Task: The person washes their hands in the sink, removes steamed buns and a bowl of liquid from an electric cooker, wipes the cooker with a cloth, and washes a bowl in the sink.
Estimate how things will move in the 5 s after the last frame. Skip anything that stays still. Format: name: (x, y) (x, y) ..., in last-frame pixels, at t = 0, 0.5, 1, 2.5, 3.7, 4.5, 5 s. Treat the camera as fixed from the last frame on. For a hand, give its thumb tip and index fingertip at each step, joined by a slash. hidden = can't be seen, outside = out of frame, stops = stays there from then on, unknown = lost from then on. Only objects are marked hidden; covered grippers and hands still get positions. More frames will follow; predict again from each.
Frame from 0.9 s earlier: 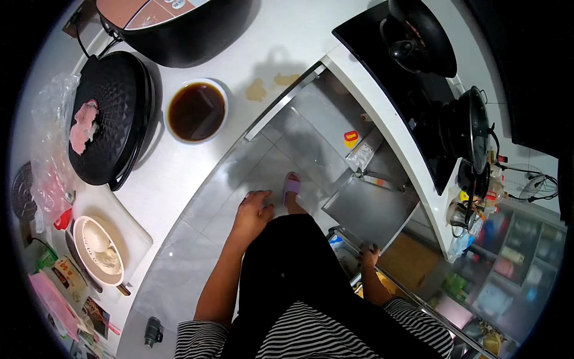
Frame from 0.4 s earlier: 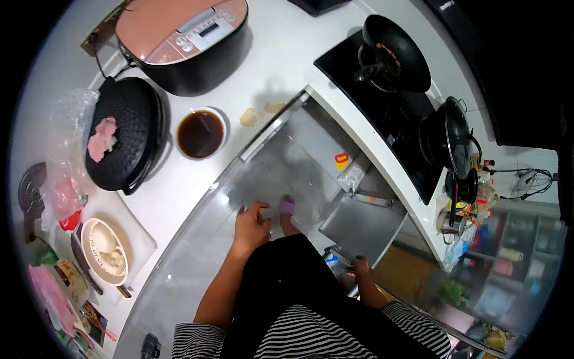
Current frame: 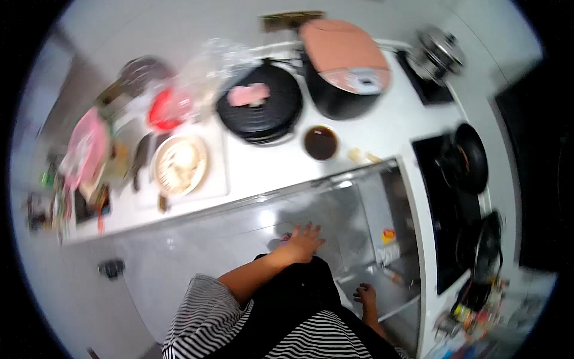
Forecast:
white bowl: hidden (56, 207) (56, 207) (56, 205) (56, 202) (71, 200) (70, 195)
left hand: (311, 253)/(323, 239) (257, 294)/(253, 279) (155, 319)/(149, 310) (55, 213)/(58, 216) (54, 210)/(55, 210) (69, 208)/(71, 207) (66, 203)/(69, 199)
right hand: (357, 289)/(360, 284) (322, 263)/(320, 255) (178, 287)/(171, 283) (72, 226)/(74, 227) (70, 230)/(73, 230) (70, 222)/(72, 223) (68, 173)/(68, 170)

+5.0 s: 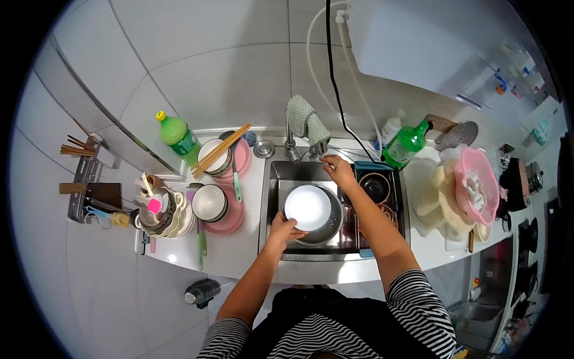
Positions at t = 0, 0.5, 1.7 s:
white bowl: (308, 207) (317, 178) (324, 179)
left hand: (295, 220)/(292, 212) (307, 198)/(300, 189) (314, 198)/(306, 190)
right hand: (325, 168)/(324, 162) (313, 148)/(315, 143) (316, 151)/(318, 142)

